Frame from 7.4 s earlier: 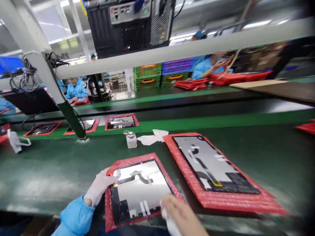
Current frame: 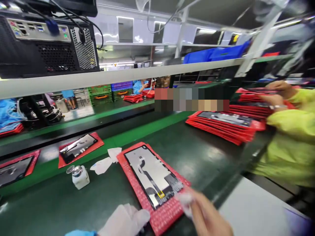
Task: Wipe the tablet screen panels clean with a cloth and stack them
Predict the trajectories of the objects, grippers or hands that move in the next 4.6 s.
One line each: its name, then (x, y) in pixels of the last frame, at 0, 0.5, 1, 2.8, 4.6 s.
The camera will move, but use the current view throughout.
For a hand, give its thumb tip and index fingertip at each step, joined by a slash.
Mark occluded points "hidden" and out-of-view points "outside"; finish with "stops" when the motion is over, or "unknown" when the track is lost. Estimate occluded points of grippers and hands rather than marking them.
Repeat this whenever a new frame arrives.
tablet screen panel: (152, 175) (148, 173) outside outside outside
red bubble wrap sleeve: (154, 184) (150, 181) outside outside outside
white wiping cloth: (185, 202) (188, 199) (153, 235) outside (78, 221)
left hand: (143, 207)/(141, 222) (135, 190)/(135, 186) outside/(74, 227) outside outside
right hand: (186, 190)/(182, 186) (177, 190)/(182, 203) (145, 221)/(141, 216) outside (86, 217)/(86, 224)

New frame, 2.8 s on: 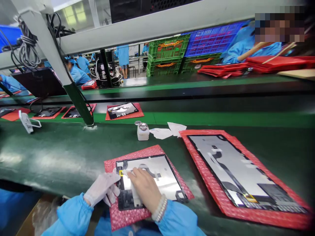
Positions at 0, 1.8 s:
white wiping cloth: (127, 172) (144, 159)
left hand: (123, 175)/(121, 183) (134, 183)/(136, 178)
right hand: (139, 180)/(132, 177) (151, 160)/(149, 164)

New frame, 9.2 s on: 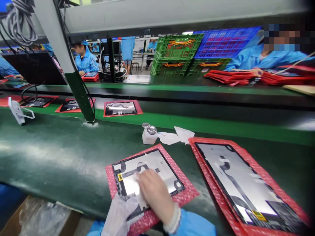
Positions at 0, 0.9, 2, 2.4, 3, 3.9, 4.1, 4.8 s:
white wiping cloth: (137, 176) (153, 129) (152, 131) stops
left hand: (138, 195)/(140, 187) (138, 195)/(144, 195) (136, 197)/(131, 187) (135, 198)/(131, 189) (135, 197)/(130, 178) (134, 195)/(126, 178) stops
right hand: (140, 179)/(137, 179) (154, 127)/(152, 131) (149, 132)/(149, 128) (148, 131)/(148, 128) stops

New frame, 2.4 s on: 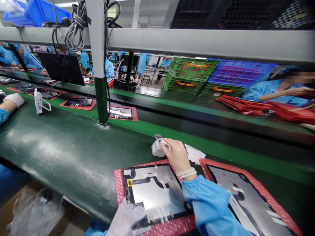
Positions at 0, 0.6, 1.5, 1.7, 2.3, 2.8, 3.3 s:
left hand: (143, 209)/(138, 199) (145, 208)/(137, 187) (143, 205)/(133, 186) (144, 206)/(133, 186) (142, 205)/(131, 185) (144, 205)/(132, 188) (143, 201)/(130, 187)

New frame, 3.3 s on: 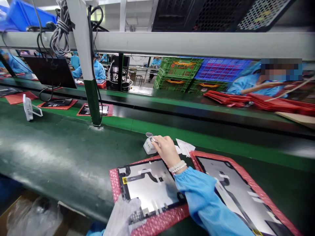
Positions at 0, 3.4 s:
tablet screen panel: (150, 189) (156, 200)
white wiping cloth: (156, 141) (189, 177)
left hand: (138, 196)/(127, 185) (135, 203)/(136, 192)
right hand: (153, 140)/(152, 139) (193, 180)/(185, 178)

